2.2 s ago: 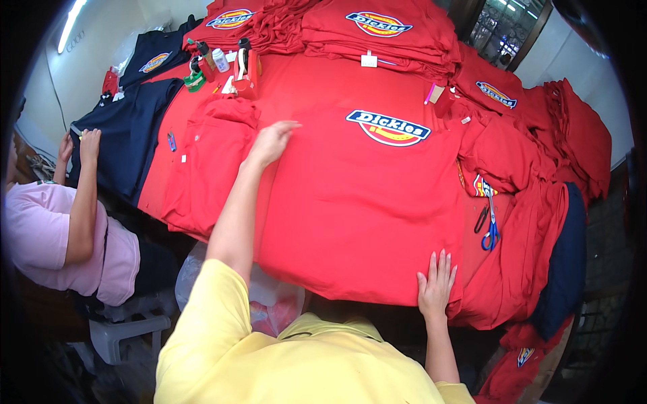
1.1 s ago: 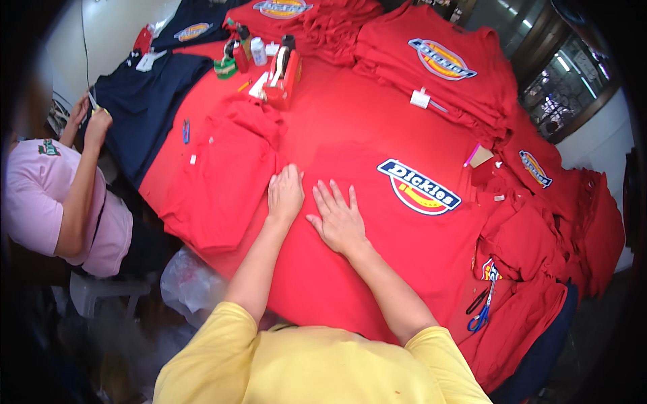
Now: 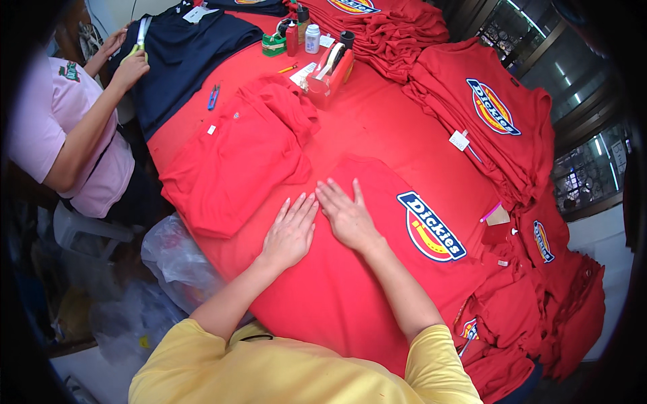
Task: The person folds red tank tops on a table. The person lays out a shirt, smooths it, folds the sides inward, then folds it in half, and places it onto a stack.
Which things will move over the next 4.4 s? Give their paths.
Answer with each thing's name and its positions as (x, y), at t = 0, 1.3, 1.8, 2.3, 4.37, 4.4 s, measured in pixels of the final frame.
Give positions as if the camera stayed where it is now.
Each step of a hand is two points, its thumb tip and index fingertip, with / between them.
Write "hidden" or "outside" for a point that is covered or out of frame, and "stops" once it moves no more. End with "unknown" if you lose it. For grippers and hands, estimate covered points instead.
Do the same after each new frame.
red Dickies tank top: (364, 258) (374, 292) (373, 299) (369, 307) stops
left hand: (312, 226)/(316, 204) (287, 269)/(292, 260) (328, 220)/(332, 194) (441, 266)/(445, 260) (429, 283)/(439, 275) (430, 286)/(441, 275)
right hand: (330, 205)/(328, 182) (376, 374)/(383, 364) (363, 396)/(370, 398) (350, 400)/(352, 403) (380, 334)/(403, 325) (386, 324)/(409, 316)

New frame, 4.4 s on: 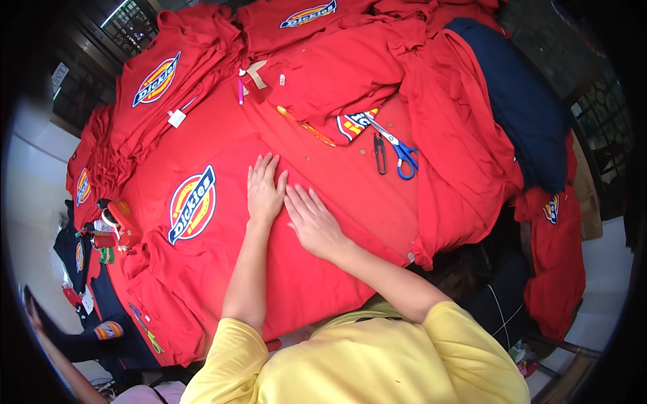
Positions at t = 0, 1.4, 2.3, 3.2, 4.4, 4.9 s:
red Dickies tank top: (278, 242) (251, 250) (244, 237) (260, 258) (251, 233) (246, 242)
left hand: (283, 173)/(275, 158) (229, 341)/(226, 343) (239, 312)/(215, 299) (257, 372)/(248, 363) (211, 319)/(211, 324) (215, 318)/(204, 313)
right hand: (302, 230)/(300, 204) (369, 234)/(381, 227) (326, 234)/(320, 208) (398, 281)/(399, 276) (361, 197)/(373, 188) (346, 177)/(342, 169)

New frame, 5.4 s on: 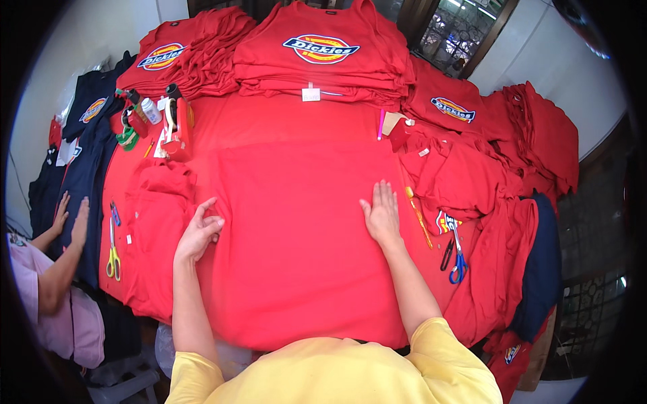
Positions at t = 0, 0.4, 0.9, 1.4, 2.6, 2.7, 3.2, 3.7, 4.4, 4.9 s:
red Dickies tank top: (303, 237) (311, 232) (338, 243) (341, 236) (272, 236) (272, 242) (266, 247) (278, 244) (278, 249) (271, 254)
left hand: (218, 224)/(219, 207) (258, 178)/(248, 160) (389, 191)/(392, 173) (367, 185)/(367, 164) (215, 257)/(204, 257) (220, 258)/(213, 262) (216, 281)/(208, 284) (191, 234)/(176, 208) (216, 257)/(213, 258) (216, 282)/(210, 287)
right hand: (368, 200)/(383, 185) (355, 151)/(372, 138) (372, 247)/(392, 226) (394, 294)/(417, 270) (225, 144)/(222, 142) (226, 140)/(226, 138) (226, 141)/(222, 135) (227, 170)/(219, 159) (223, 169)/(220, 147) (218, 223)/(217, 191)

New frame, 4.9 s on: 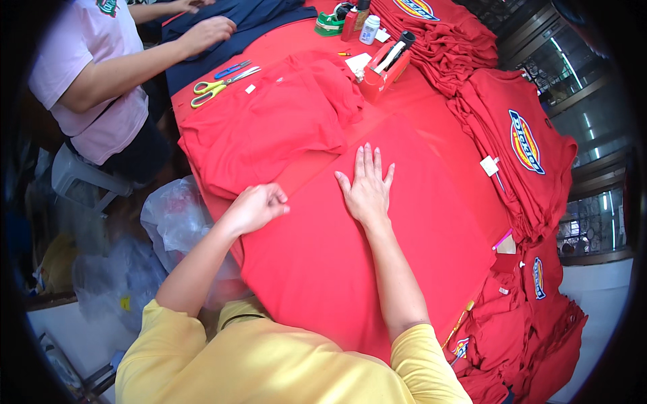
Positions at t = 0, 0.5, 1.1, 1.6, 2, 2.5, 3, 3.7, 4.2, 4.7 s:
red Dickies tank top: (354, 242) (358, 247) (371, 252) (359, 259) (363, 254) (353, 293) (356, 312) (380, 245) outside (589, 306)
left hand: (286, 212)/(275, 208) (259, 219)/(259, 209) (282, 240)/(265, 201) (233, 247)/(230, 223) (254, 284)/(262, 274) (211, 309)/(217, 288) (233, 263)/(265, 243) (258, 224)/(250, 213) (228, 148)/(246, 118) unknown
right hand: (339, 172)/(364, 148) (360, 245)/(379, 225) (375, 349)/(403, 350) (344, 388)/(351, 387) (320, 369)/(328, 361) outside outside (397, 358)/(397, 360) outside unknown

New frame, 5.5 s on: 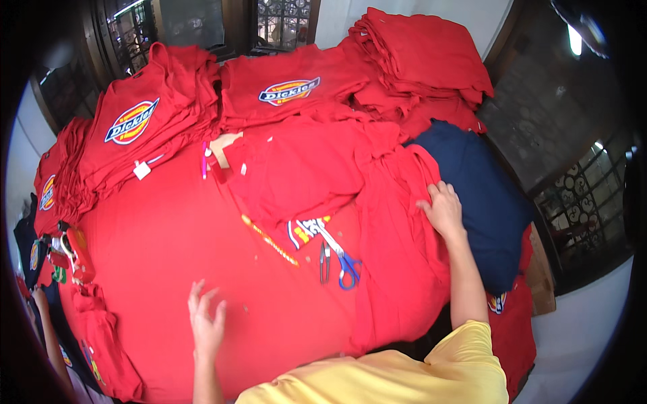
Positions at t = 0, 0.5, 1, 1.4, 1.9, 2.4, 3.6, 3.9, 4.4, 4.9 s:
red Dickies tank top: (402, 247) (332, 322) (244, 354) (219, 363) (206, 376) outside outside outside outside (213, 338)
left hand: (223, 304)/(217, 291) (285, 402)/(274, 375) (160, 363)/(154, 360) (163, 366)/(159, 364) (150, 369)/(146, 364) outside outside outside outside (125, 300)/(134, 291)
right hand: (423, 194)/(432, 190) outside (325, 271)/(327, 263) (319, 259)/(326, 245) (243, 386)/(237, 378) outside/(276, 400) (356, 397)/outside (370, 375)/(359, 368) (388, 378)/(369, 374) (256, 222)/(238, 224)

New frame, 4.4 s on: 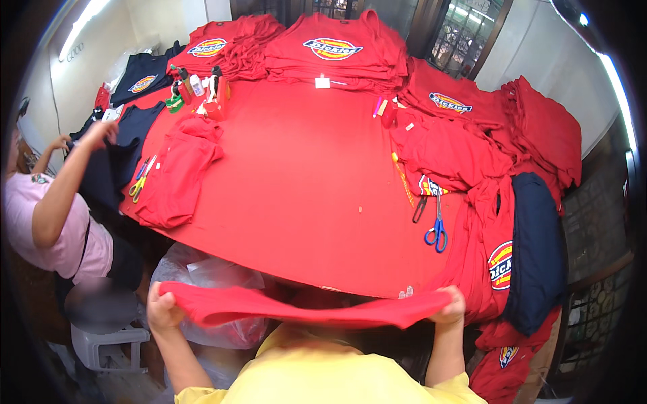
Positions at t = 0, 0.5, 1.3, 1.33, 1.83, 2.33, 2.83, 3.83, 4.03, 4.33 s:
red Dickies tank top: (303, 308) (315, 219) (313, 213) (313, 214) (313, 213) (313, 213) (313, 212) (313, 214) (312, 209) (311, 208)
left hand: (164, 297)/(177, 297) (255, 145)/(266, 146) (274, 143)/(266, 145) (272, 142)/(264, 145) (273, 141)/(268, 142) (273, 146)/(266, 143) (320, 191)/(323, 169) (275, 155)/(279, 145) (275, 155)/(278, 143) (296, 191)/(296, 179)
right hand: (447, 310)/(434, 300) (403, 161)/(386, 157) (370, 156)/(375, 155) (370, 155)/(375, 154) (365, 153)/(373, 153) (362, 153)/(371, 150) (356, 186)/(353, 178) (366, 168)/(362, 158) (362, 176)/(358, 168) (331, 205)/(331, 195)

